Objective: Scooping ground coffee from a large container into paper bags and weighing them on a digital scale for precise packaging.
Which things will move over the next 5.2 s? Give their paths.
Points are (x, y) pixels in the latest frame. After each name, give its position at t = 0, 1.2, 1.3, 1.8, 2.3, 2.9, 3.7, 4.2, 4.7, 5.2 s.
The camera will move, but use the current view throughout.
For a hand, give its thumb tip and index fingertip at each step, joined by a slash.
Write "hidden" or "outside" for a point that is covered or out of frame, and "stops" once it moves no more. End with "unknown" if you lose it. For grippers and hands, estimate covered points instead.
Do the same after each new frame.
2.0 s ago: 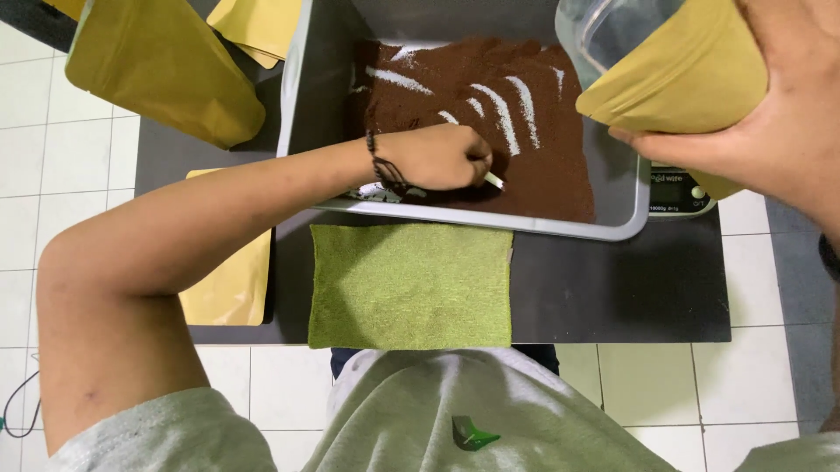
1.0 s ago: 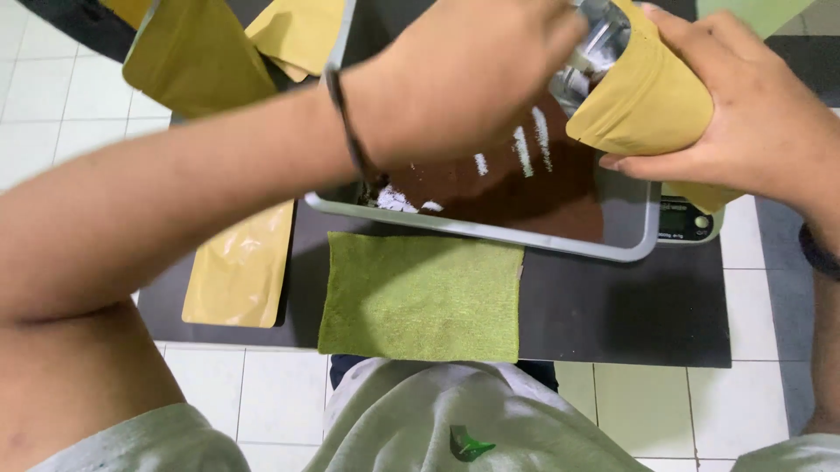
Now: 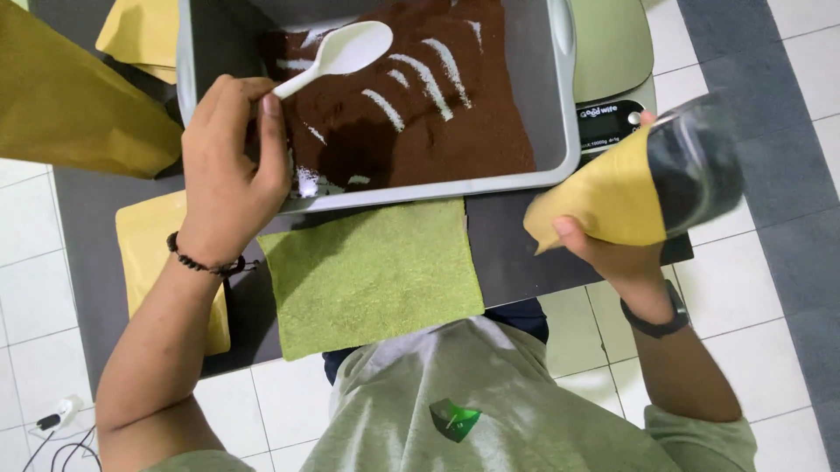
white plastic spoon: (331, 60) (343, 84) (342, 86) (343, 92) (350, 92) (351, 92) (293, 96) (238, 194) hidden hidden
kraft paper pouch with coffee: (630, 190) (615, 195) (612, 196) (724, 32) (635, 5) (637, 7) hidden hidden (611, 176) (370, 229)
left hand: (269, 100)/(278, 106) (294, 114)/(298, 112) (292, 112)/(300, 111) (294, 121)/(297, 121) (298, 119)/(300, 120) (295, 121)/(301, 114) (250, 129)/(242, 77) (214, 183)/(194, 175) (323, 400)/(316, 356) (333, 294)/(332, 283)
right hand: (568, 237)/(647, 140) (598, 234)/(629, 167) (535, 264)/(586, 183) (652, 74)/(731, 18) (576, 47)/outside (679, 47)/outside unknown

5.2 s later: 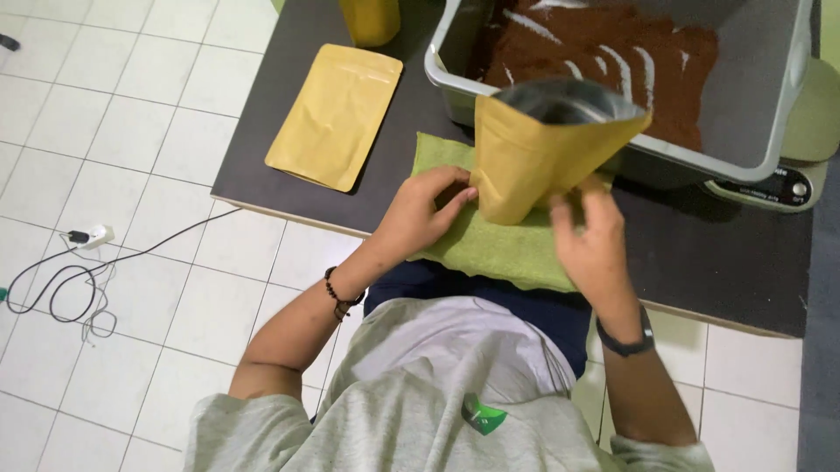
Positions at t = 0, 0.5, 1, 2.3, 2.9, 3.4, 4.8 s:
kraft paper pouch with coffee: (545, 147) (556, 156) (556, 151) (560, 162) (537, 212) (507, 201) hidden
flat empty kraft pouch: (336, 117) (336, 117) (336, 117) (336, 117) (336, 117) (336, 117) (325, 170)
left hand: (474, 191)/(476, 183) (468, 204)/(479, 193) (467, 201)/(475, 197) (579, 193)/(564, 77) (560, 183)/(539, 169) (459, 188)/(421, 184) unknown
right hand: (556, 193)/(557, 174) (565, 205)/(569, 210) (555, 207)/(560, 209) (609, 155)/(603, 165) (605, 177)/(607, 194) (562, 165)/(572, 189) (328, 233)/(303, 218)

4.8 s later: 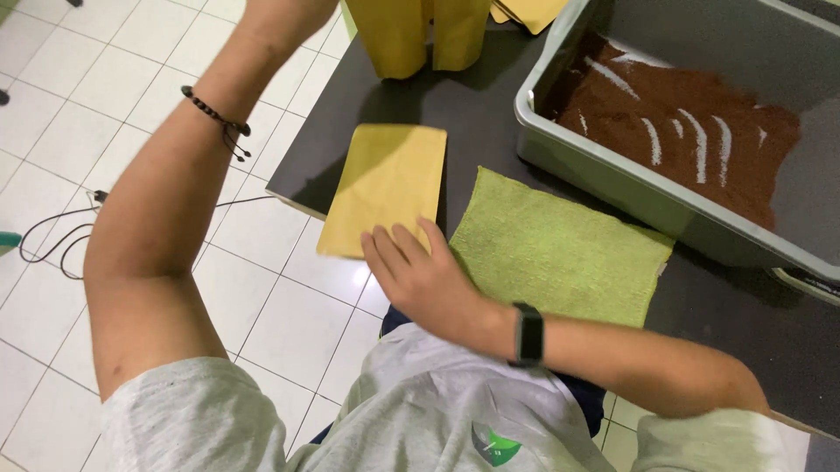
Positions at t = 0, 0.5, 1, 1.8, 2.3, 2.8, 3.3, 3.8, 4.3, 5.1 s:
white plastic spoon: hidden hidden hidden hidden hidden hidden hidden (677, 129) (636, 88) (710, 197)
flat empty kraft pouch: (387, 191) (494, 339) (580, 302) (561, 292) stops
right hand: (384, 258)/(364, 240) (573, 392)/(550, 372) (642, 369)/(615, 355) (568, 258)/(642, 175) (560, 230)/(640, 169) (560, 231)/(636, 176) (565, 228)/(641, 173) (569, 228)/(639, 179) (594, 227)/(639, 175) (598, 224)/(633, 182)

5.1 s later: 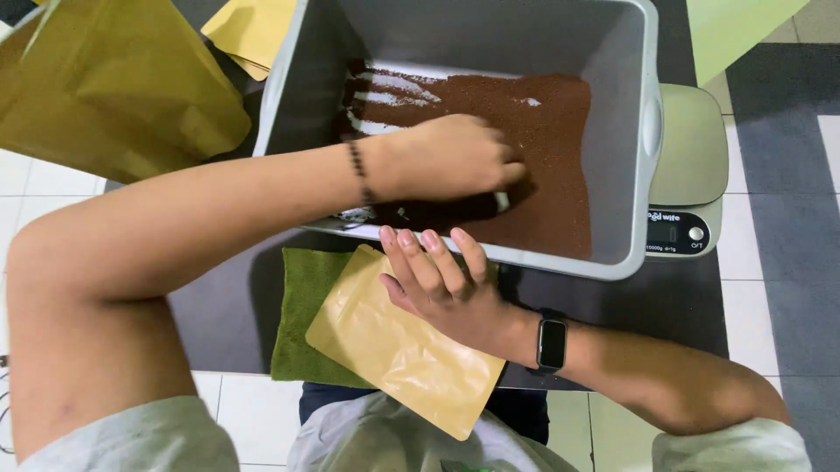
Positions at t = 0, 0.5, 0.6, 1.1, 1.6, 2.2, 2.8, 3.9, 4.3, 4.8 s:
white plastic spoon: (500, 197) (549, 211) (549, 183) (537, 145) (545, 111) (542, 89) (554, 66) (553, 97) (549, 106) (556, 156)
left hand: (486, 177)/(499, 173) (546, 200)/(525, 184) (528, 153)/(513, 167) (518, 129)/(558, 133) (513, 100)/(527, 99) (531, 81)/(517, 86) (537, 61)/(521, 72) (531, 83)/(530, 101) (527, 77)/(525, 90) (567, 143)/(546, 132)
right hand: (390, 275)/(387, 233) (380, 274)/(383, 232) (381, 278)/(384, 236) (378, 276)/(381, 233) (374, 273)/(381, 232) (372, 281)/(377, 239) (375, 278)/(377, 241) stops

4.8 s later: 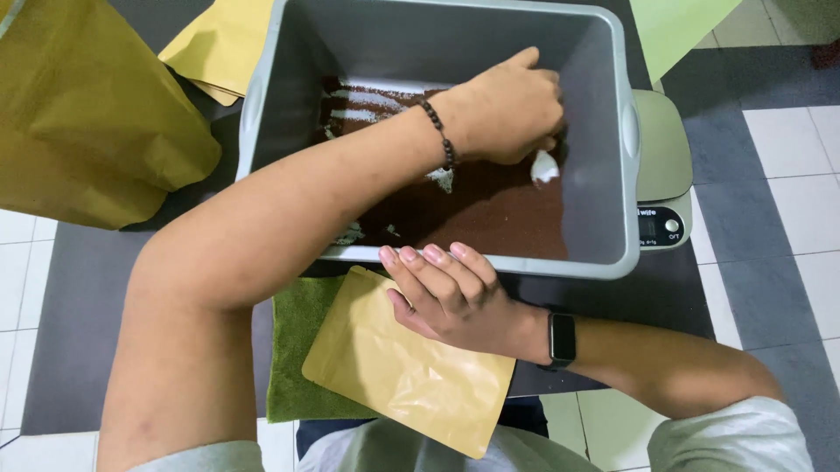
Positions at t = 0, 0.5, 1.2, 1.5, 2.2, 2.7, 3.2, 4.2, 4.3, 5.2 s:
white plastic spoon: (542, 159) (542, 138) (532, 118) (522, 88) (537, 150) (534, 163) (529, 134) (526, 97) (520, 74) (549, 168)
left hand: (552, 146)/(530, 137) (547, 125)/(528, 115) (511, 95)/(509, 113) (507, 69)/(507, 77) (539, 134)/(531, 127) (536, 156)/(522, 144) (527, 122)/(513, 122) (501, 85)/(502, 103) (493, 59)/(500, 70) (559, 159)/(529, 152)
right hand: (386, 294)/(384, 255) (388, 293)/(386, 253) (391, 293)/(388, 256) (391, 292)/(386, 256) (392, 284)/(388, 249) (391, 288)/(386, 252) (389, 295)/(385, 254) (391, 292)/(384, 256) (390, 288)/(383, 254) (396, 280)/(387, 250)

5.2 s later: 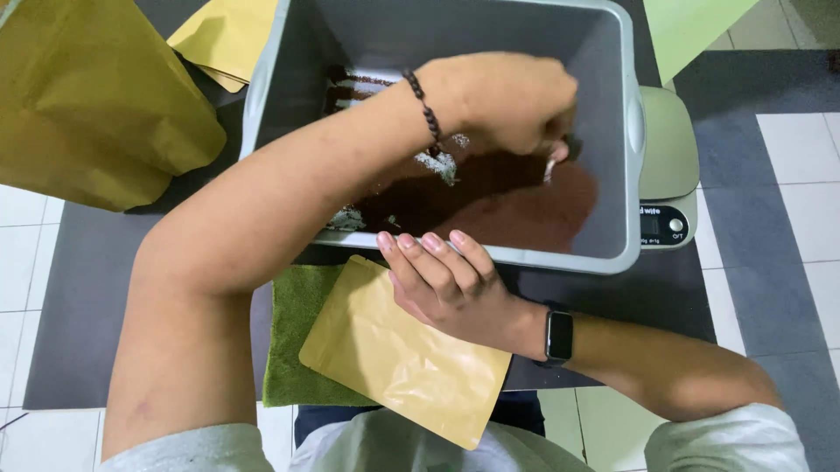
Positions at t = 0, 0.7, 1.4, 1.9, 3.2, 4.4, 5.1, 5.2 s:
white plastic spoon: (550, 164) (544, 168) (549, 130) (544, 118) (506, 85) (548, 136) (534, 104) (532, 104)
left hand: (560, 155)/(530, 147) (547, 156)/(530, 143) (544, 109)/(524, 113) (532, 97)/(523, 105) (488, 52)/(490, 65) (541, 106)/(527, 120) (516, 84)/(509, 97) (510, 88)/(509, 104)
right hand: (392, 272)/(382, 240) (393, 278)/(383, 243) (391, 285)/(379, 248) (390, 284)/(381, 244) (390, 281)/(379, 244) (391, 284)/(383, 247) (386, 286)/(380, 249) (385, 290)/(378, 251)

